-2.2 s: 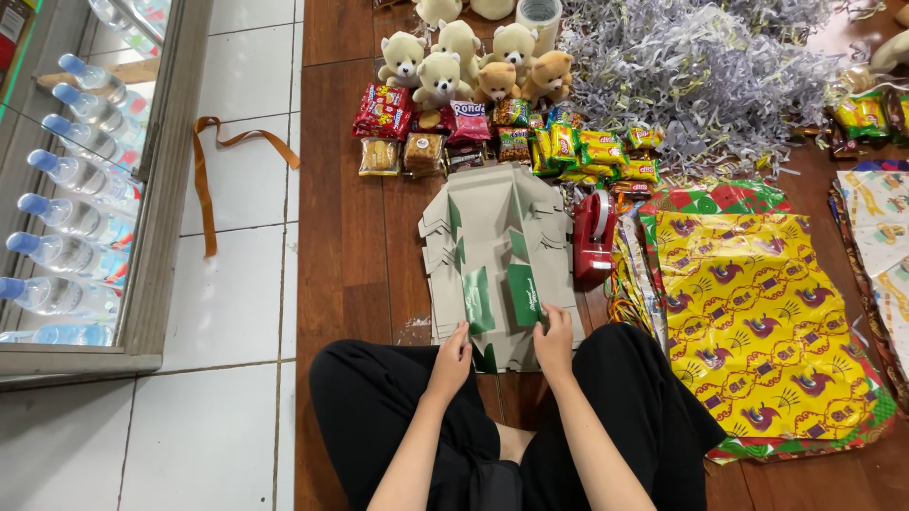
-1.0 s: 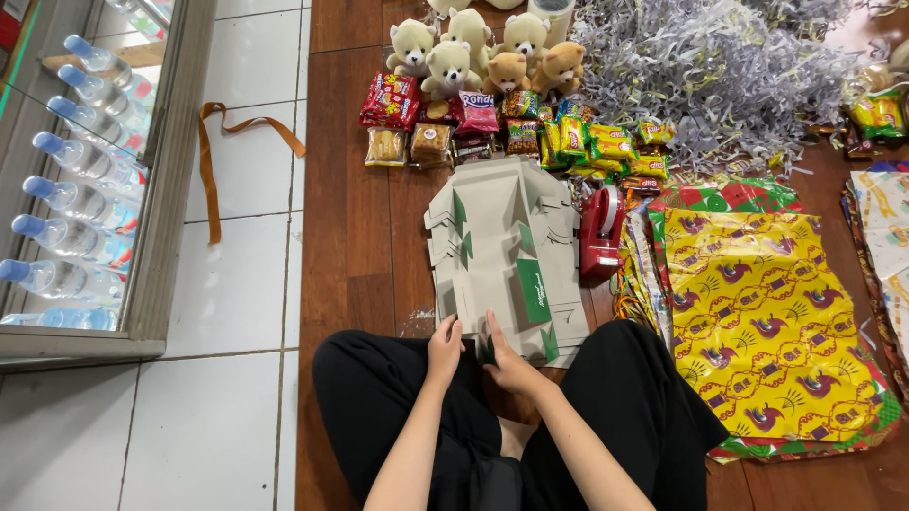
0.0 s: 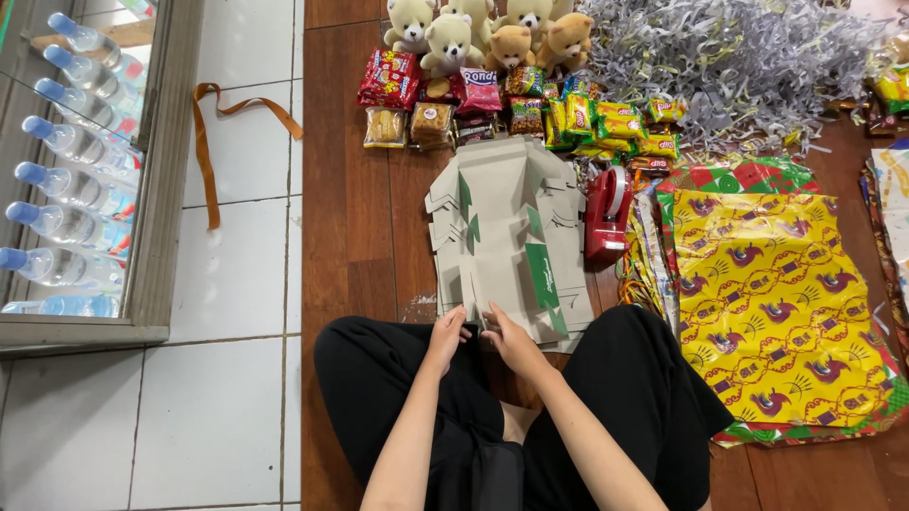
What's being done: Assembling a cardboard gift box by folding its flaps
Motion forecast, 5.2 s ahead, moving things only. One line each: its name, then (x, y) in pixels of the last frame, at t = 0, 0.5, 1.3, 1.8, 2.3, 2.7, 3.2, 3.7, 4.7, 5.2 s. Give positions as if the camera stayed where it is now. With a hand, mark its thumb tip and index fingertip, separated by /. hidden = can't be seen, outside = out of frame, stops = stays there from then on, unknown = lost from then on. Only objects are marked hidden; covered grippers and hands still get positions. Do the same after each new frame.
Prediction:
left hand: (464, 310)/(464, 304) (468, 312)/(470, 305) (472, 321)/(475, 321) (474, 323)/(478, 322) (457, 307)/(454, 303) (467, 307)/(459, 292) (468, 306)/(459, 287) (468, 304)/(458, 293) (471, 306)/(462, 300) (469, 306)/(463, 301)
right hand: (482, 335)/(490, 302) (483, 330)/(479, 311) (479, 329)/(485, 311) (486, 314)/(489, 308) (538, 296)/(546, 285) (511, 322)/(531, 280) (522, 313)/(530, 299) (549, 312)/(543, 300) (573, 288)/(575, 299) (564, 280)/(560, 279)

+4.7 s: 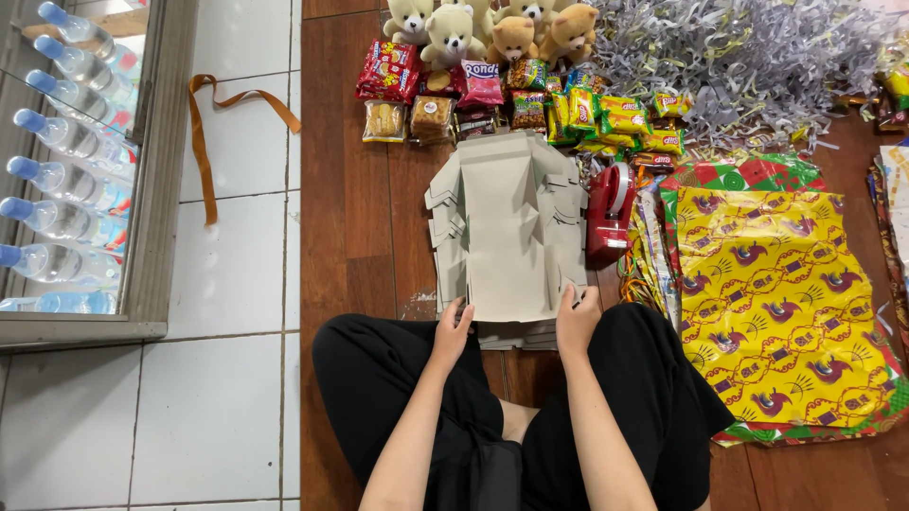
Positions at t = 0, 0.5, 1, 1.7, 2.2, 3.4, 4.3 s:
grey and green cardboard gift box: (508, 240) (508, 239) (508, 241) (507, 249) (512, 251) (516, 271) (522, 263)
right hand: (576, 287)/(577, 298) (567, 279)/(563, 278) (560, 282)/(564, 282) (502, 256)/(498, 250) (487, 241)/(488, 224) (476, 308)/(470, 297) (575, 292)/(578, 279)

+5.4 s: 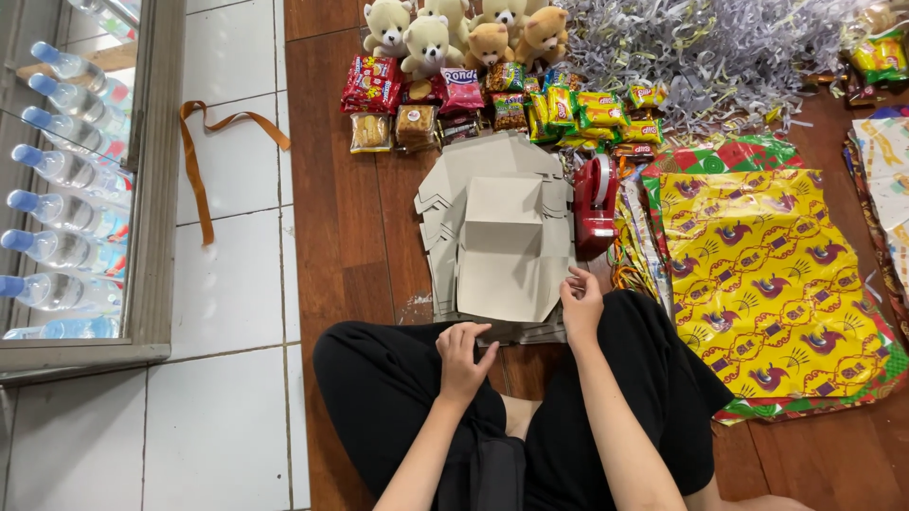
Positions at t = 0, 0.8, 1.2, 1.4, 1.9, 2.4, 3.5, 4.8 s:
grey and green cardboard gift box: (506, 250) (491, 247) (489, 248) (486, 250) (490, 257) (488, 263) (491, 267) (500, 272)
left hand: (498, 343)/(489, 327) (505, 343)/(511, 327) (467, 334)/(472, 329) (454, 334)/(458, 330) (456, 327)/(463, 326) (465, 330)/(468, 326) (466, 328)/(468, 337) (522, 341)/(522, 327)
right hand: (566, 285)/(573, 270) (530, 298)/(547, 282) (546, 282)/(554, 257) (530, 284)/(527, 262) (512, 291)/(508, 295) (501, 308)/(500, 309) (498, 318)/(498, 315) (540, 300)/(543, 301)

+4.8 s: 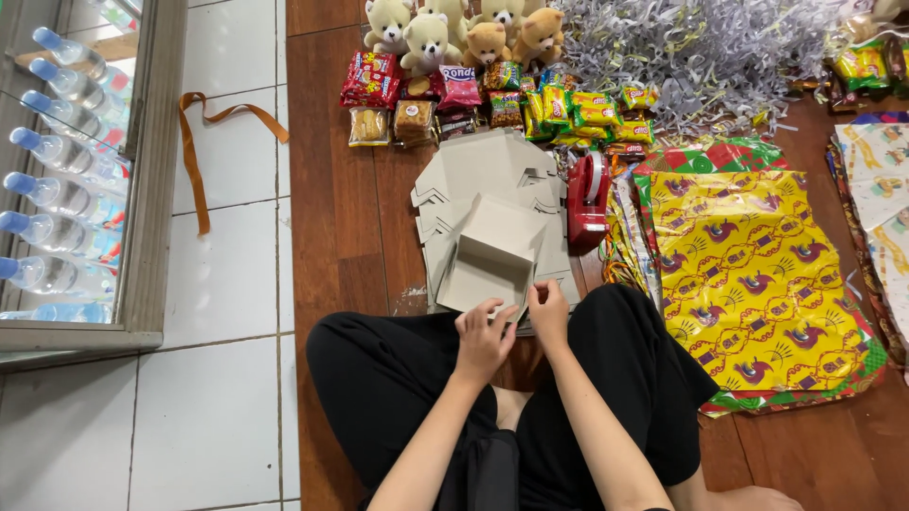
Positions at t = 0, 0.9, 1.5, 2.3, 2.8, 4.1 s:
grey and green cardboard gift box: (493, 258) (490, 260) (495, 267) (510, 268) stops
left hand: (513, 324)/(514, 310) (452, 300)/(446, 294) (465, 314)/(454, 299) (463, 312)/(458, 296) (465, 314)/(462, 290) (464, 310)/(463, 288)
right hand: (532, 287)/(535, 288) (531, 276)/(535, 273) (513, 292)/(506, 286) (475, 283)/(476, 272) (472, 295)/(471, 267) (494, 305)/(475, 283)

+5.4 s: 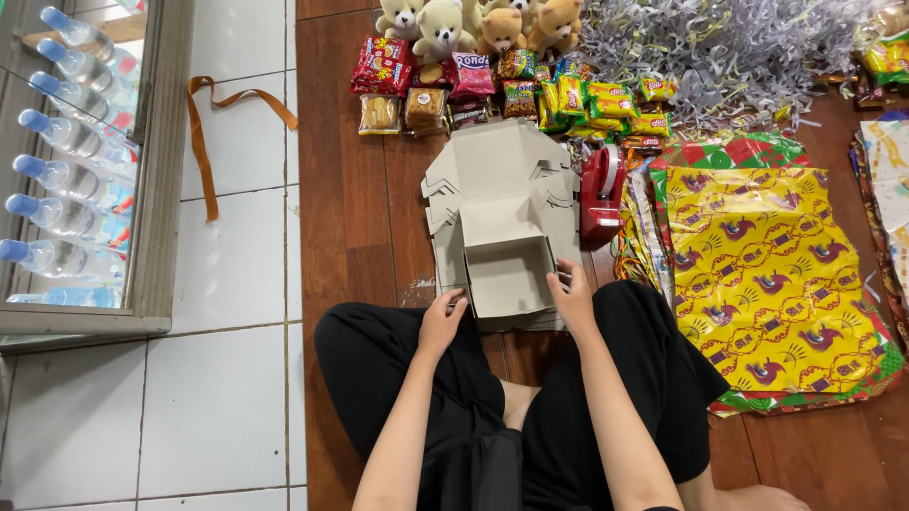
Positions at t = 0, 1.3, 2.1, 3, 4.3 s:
left hand: (466, 298)/(462, 290) (449, 321)/(465, 282) (451, 317)/(468, 276) (461, 302)/(462, 274) (467, 304)/(463, 269)

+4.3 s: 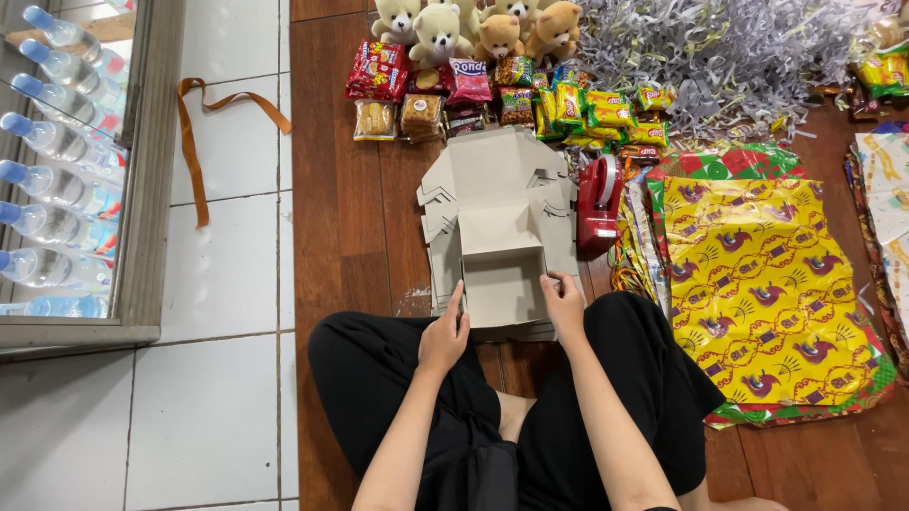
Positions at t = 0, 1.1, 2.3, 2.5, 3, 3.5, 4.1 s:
grey and green cardboard gift box: (500, 263) (499, 263) (497, 262) (498, 261) (494, 250) (497, 248) (498, 228)
left hand: (466, 317)/(462, 281) (465, 319)/(454, 281) (464, 318)/(462, 290) (463, 316)/(465, 289) (479, 317)/(453, 280) (469, 316)/(460, 305) (471, 320)/(472, 298)
right hand: (544, 277)/(547, 277) (544, 278)/(550, 275) (547, 273)/(547, 270) (548, 275)/(547, 270) (527, 287)/(541, 264) (549, 275)/(551, 273) (560, 272)/(555, 274)

